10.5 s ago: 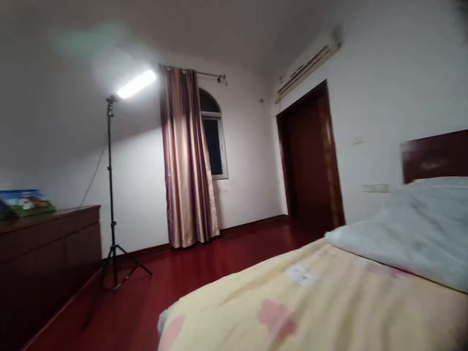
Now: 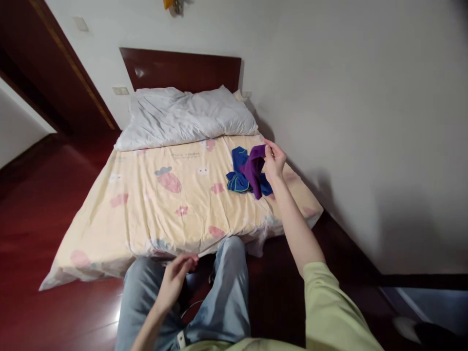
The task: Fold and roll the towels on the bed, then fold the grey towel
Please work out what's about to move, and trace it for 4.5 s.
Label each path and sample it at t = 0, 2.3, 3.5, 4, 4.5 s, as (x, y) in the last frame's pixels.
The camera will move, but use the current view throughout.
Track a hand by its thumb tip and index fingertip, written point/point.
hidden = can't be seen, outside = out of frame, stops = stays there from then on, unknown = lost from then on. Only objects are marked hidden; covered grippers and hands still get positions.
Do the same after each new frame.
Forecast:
purple towel: (254, 169) (137, 264) (169, 212) (166, 202) (175, 203)
left hand: (196, 252)/(199, 255) (20, 200)/(31, 200) unknown
right hand: (264, 142)/(259, 142) (270, 228)/(282, 223) (259, 168)/(266, 172) (227, 170)/(228, 169) unknown

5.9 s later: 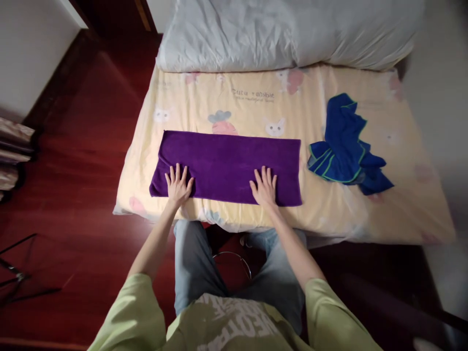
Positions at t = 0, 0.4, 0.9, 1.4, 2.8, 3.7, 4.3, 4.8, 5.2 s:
purple towel: (227, 168) (227, 168) (226, 169) (225, 171) (224, 169) (228, 170) (233, 166) (236, 167) (238, 155)
left hand: (191, 179)/(184, 167) (160, 185)/(153, 177) (151, 191)/(148, 190) (152, 197)/(148, 192) (236, 208)/(225, 199) unknown
right hand: (253, 182)/(256, 171) (290, 195)/(295, 186) (295, 200)/(297, 203) (297, 197)/(301, 199) (231, 139)/(231, 137) (229, 142)/(232, 140) (252, 112)/(257, 105) (329, 122)/(336, 103) (364, 131)/(384, 105)

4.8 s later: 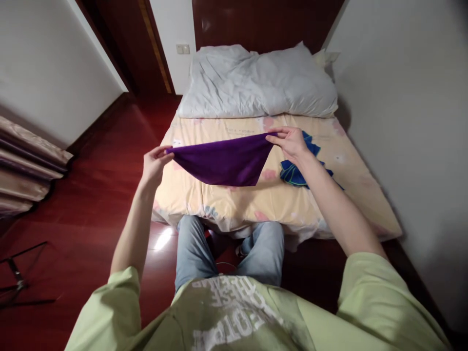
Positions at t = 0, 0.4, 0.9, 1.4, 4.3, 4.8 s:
purple towel: (223, 161) (225, 157) (231, 157) (236, 151) (231, 190) (230, 189)
right hand: (262, 138)/(268, 131) (274, 140)/(281, 131) (274, 130)/(282, 132) (275, 138)/(281, 132) (250, 171)/(253, 172) unknown

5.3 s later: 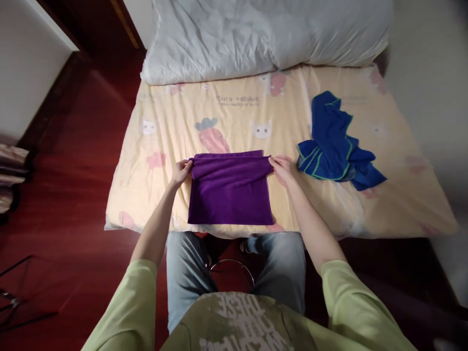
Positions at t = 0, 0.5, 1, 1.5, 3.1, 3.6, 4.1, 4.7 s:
purple towel: (230, 189) (230, 187) (230, 187) (230, 188) (230, 188) (230, 183) (231, 178) (230, 177)
left hand: (193, 159)/(192, 167) (191, 152)/(191, 156) (195, 188)/(193, 186) (193, 220)/(190, 217) (199, 157)/(190, 147) (200, 151)/(194, 149) (209, 148)/(203, 139) (210, 210)/(209, 195)

